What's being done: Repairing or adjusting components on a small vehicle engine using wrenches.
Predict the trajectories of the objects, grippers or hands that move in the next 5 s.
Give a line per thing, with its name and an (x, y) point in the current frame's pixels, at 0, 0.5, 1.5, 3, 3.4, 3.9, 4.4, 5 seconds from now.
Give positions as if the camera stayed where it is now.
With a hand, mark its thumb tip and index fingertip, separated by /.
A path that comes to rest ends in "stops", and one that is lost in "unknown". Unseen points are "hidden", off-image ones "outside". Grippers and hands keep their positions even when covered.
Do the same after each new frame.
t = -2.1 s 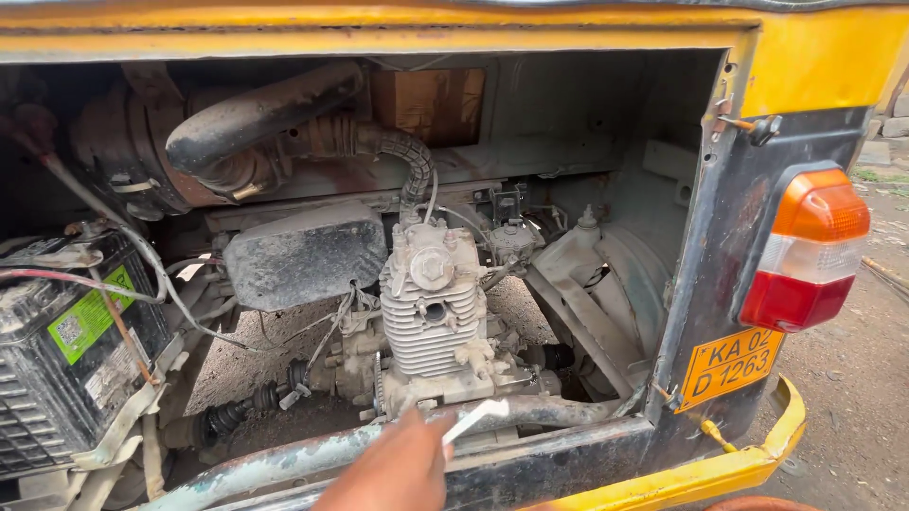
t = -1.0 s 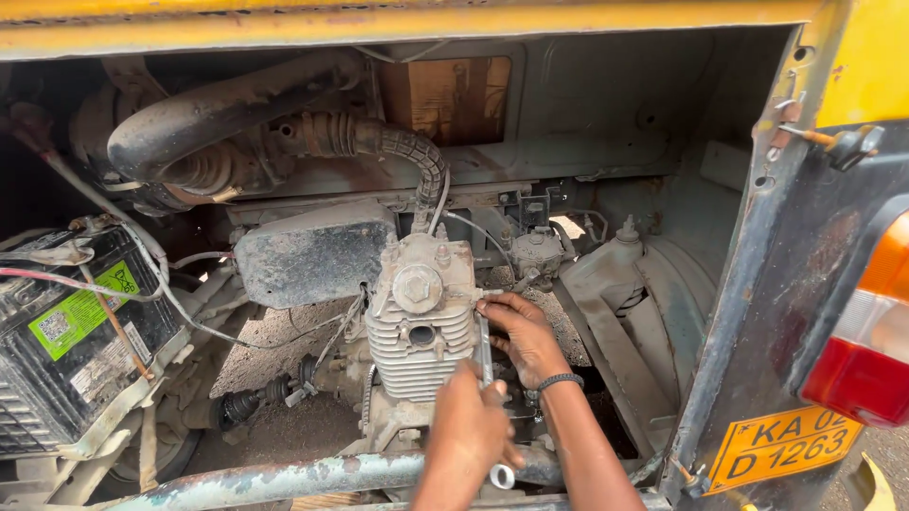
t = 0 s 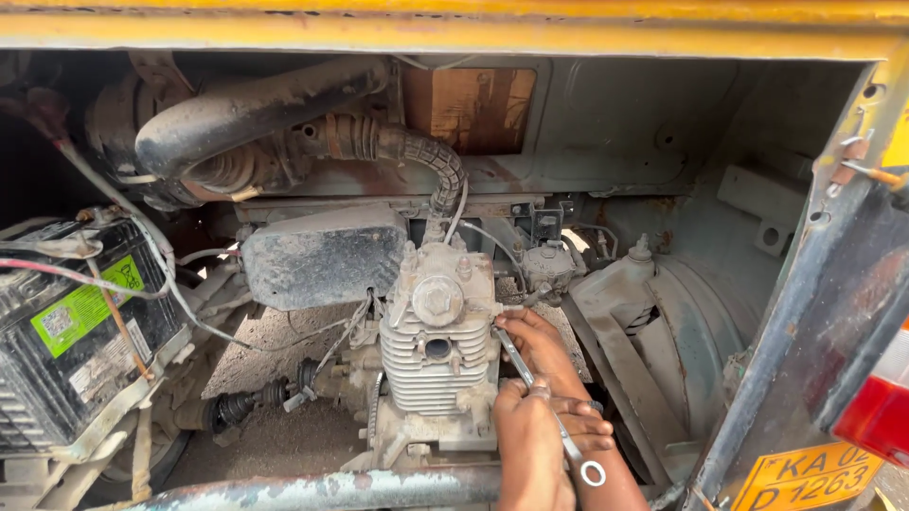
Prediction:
silver offset ring wrench: (541, 400) (584, 372) (546, 358) (500, 239) (502, 232) (506, 229) (509, 305) (515, 421)
left hand: (540, 376)/(549, 380) (575, 344)/(600, 351) (540, 337)/(520, 297) (508, 231)/(506, 227) (515, 217)/(499, 172) (540, 130)/(531, 152) (571, 180)/(550, 193) outside
right hand: (506, 320)/(499, 316) (528, 266)/(512, 256) (521, 301)/(500, 293) (487, 325)/(486, 319) (484, 322)/(480, 315) (489, 330)/(482, 317) (487, 338)/(487, 328) (525, 326)/(504, 319)

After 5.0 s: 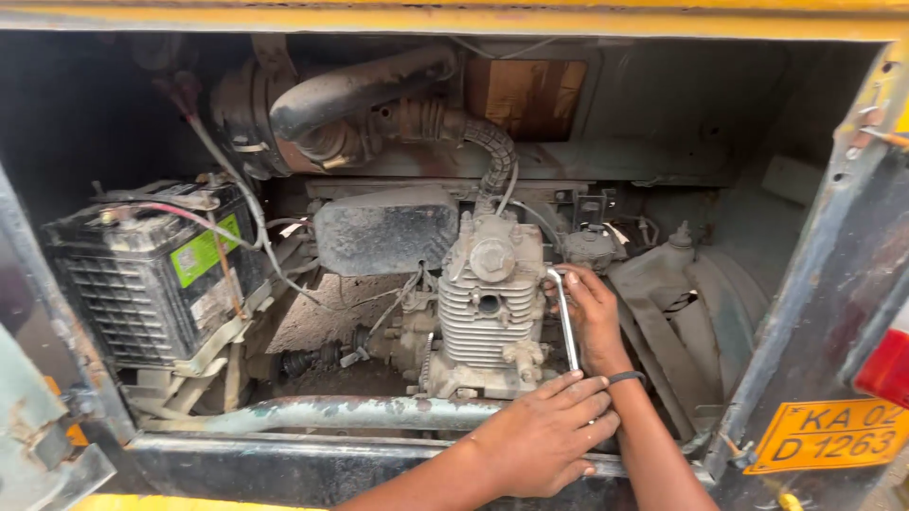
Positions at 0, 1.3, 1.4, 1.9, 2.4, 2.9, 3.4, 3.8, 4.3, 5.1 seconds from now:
silver offset ring wrench: (571, 348) (573, 199) (584, 204) (576, 196) (588, 332) (580, 355) (564, 200) (571, 205) (596, 279) (595, 327)
left hand: (592, 476)/(613, 424) (593, 172)/(581, 177) (601, 183)/(589, 189) (593, 180)/(576, 198) (588, 348)/(586, 337) (590, 377)/(573, 359) (571, 188)/(561, 196) (579, 191)/(574, 201) (575, 278)/(576, 278) (580, 315)/(580, 307)
right hand: (579, 278)/(559, 274) (557, 278)/(550, 265) (554, 279)/(549, 268) (556, 279)/(549, 277) (584, 289)/(571, 280) (568, 285)/(557, 276) (568, 274)/(551, 284) (568, 275)/(550, 288) (560, 292)/(553, 287) (566, 299)/(564, 287)

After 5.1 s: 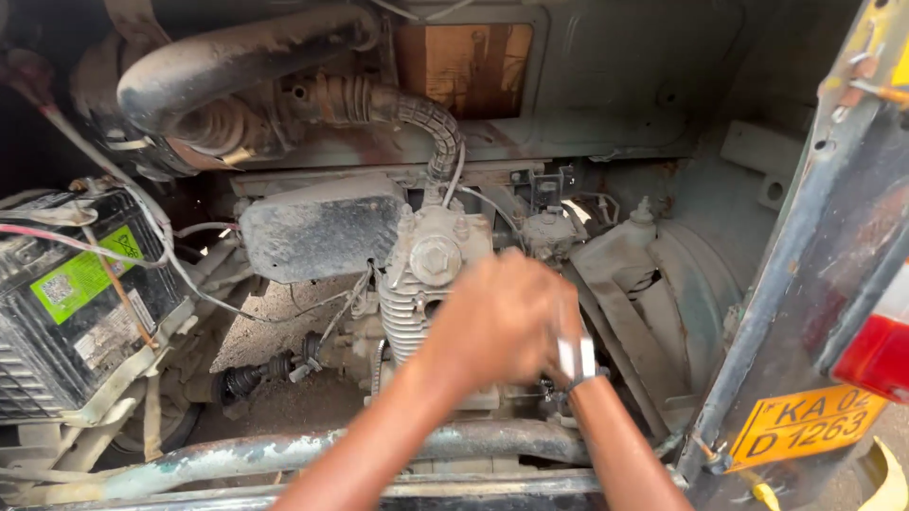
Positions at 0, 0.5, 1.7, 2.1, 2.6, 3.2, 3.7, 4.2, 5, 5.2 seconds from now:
silver offset ring wrench: (557, 329) (547, 366) (530, 361) (542, 272) (543, 187) (522, 363) (523, 189) (524, 182) (525, 363) (547, 360)
left hand: (540, 316)/(539, 308) (539, 360)/(536, 344) (518, 377)/(521, 367) (553, 256)/(539, 269) (550, 185)/(540, 201) (520, 365)/(513, 356) (535, 185)/(523, 211) (532, 171)/(529, 191) (515, 367)/(517, 357) (538, 352)/(536, 341)
right hand: (528, 293)/(525, 279) (532, 279)/(521, 269) (548, 274)/(536, 263) (542, 274)/(534, 255) (527, 272)/(525, 257) (548, 274)/(538, 258) (516, 278)/(508, 266) (531, 270)/(521, 263) stops

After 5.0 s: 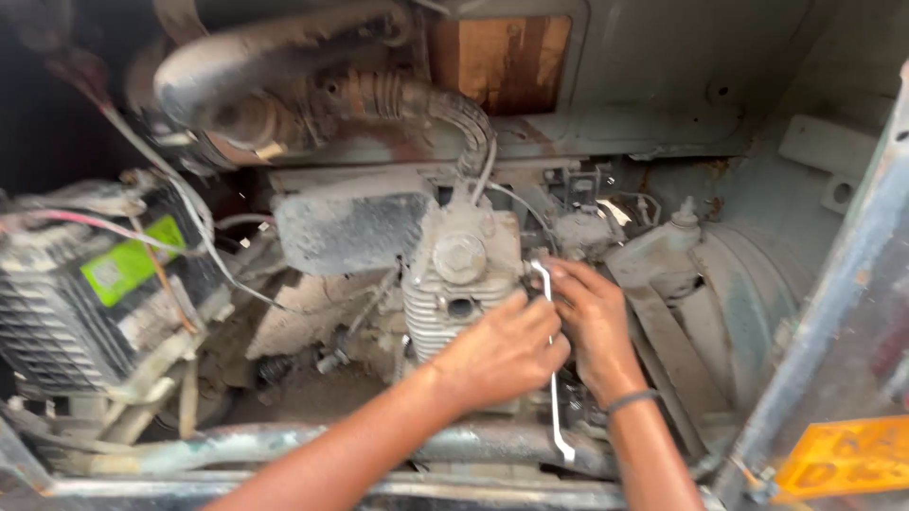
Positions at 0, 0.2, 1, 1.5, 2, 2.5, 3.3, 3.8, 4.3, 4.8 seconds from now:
silver offset ring wrench: (552, 358) (576, 355) (555, 370) (577, 173) (554, 367) (549, 178) (566, 359) (568, 184) (595, 351) (596, 181)
left hand: (543, 361)/(544, 351) (567, 347)/(566, 335) (544, 370)/(547, 360) (578, 186)/(566, 204) (543, 366)/(543, 361) (562, 170)/(550, 180) (579, 367)/(558, 350) (577, 164)/(566, 180) (582, 321)/(577, 315) (622, 181)/(584, 219)
right hand: (559, 274)/(547, 262) (564, 268)/(551, 259) (571, 274)/(556, 262) (565, 265)/(545, 274) (563, 266)/(552, 278) (562, 266)/(551, 274) (566, 270)/(550, 283) (569, 278)/(559, 273) (567, 288)/(561, 264) (565, 288)/(566, 266)

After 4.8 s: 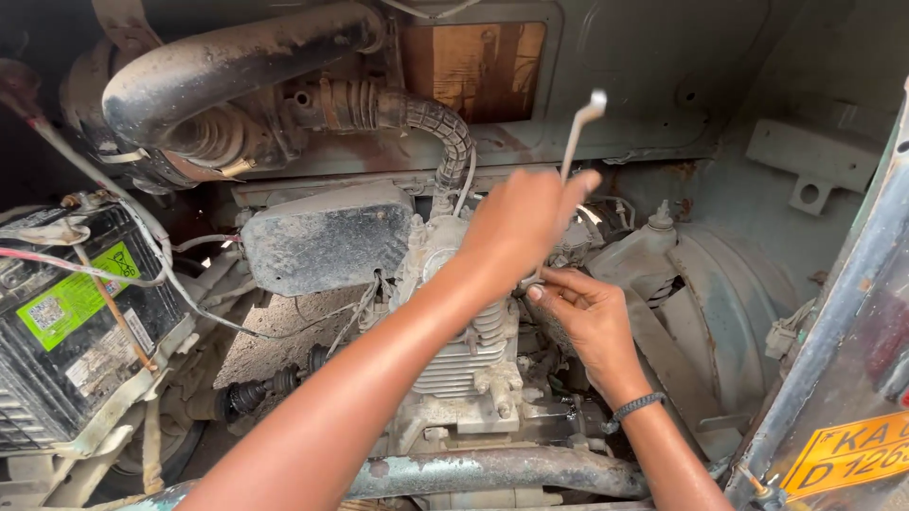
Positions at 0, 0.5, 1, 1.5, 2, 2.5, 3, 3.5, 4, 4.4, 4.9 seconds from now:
silver offset ring wrench: (562, 187) (603, 323) (583, 262) (570, 199) (563, 257) (563, 279) (534, 217) (541, 180) (566, 377) (566, 216) (548, 177)
left hand: (587, 187)/(552, 225) (567, 317)/(563, 305) (575, 261)/(555, 267) (569, 230)/(554, 247) (571, 274)/(555, 269) (546, 269)/(545, 272) (554, 235)/(546, 241) (554, 191)/(548, 210) (548, 365)/(548, 357) (567, 226)/(544, 239) (565, 180)/(554, 211)
right hand: (536, 294)/(536, 272) (545, 294)/(542, 263) (547, 281)/(539, 277) (539, 282)/(531, 266) (547, 276)/(536, 269) (549, 275)/(538, 283) (547, 277)/(534, 283) (543, 288)/(542, 275) (553, 300)/(543, 259) (551, 291)/(549, 263) (546, 286)/(555, 269)

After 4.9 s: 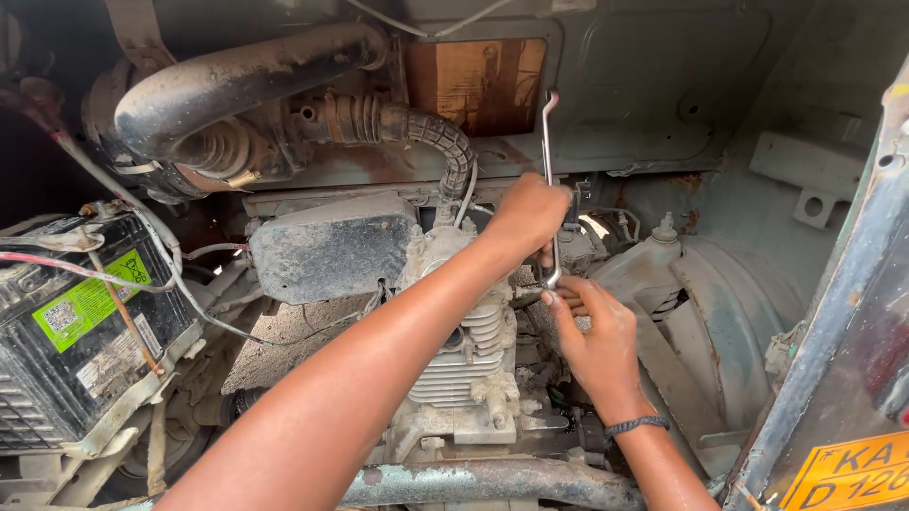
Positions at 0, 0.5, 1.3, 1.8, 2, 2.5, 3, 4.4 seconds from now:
silver offset ring wrench: (550, 190) (538, 192) (573, 244) (510, 192) (510, 196) (493, 197) (490, 198) (501, 214)
left hand: (566, 193)/(556, 223) (540, 238)/(531, 251) (583, 270)/(574, 260) (528, 190)/(519, 200) (527, 210)/(518, 219) (512, 203)/(507, 215) (508, 208)/(499, 222) (517, 228)/(506, 232)
right hand: (547, 296)/(556, 280) (545, 290)/(544, 279) (571, 283)/(552, 293) (525, 278)/(526, 307) (509, 279)/(515, 312) (506, 291)/(514, 303) (505, 300)/(522, 302) (519, 306)/(510, 293)

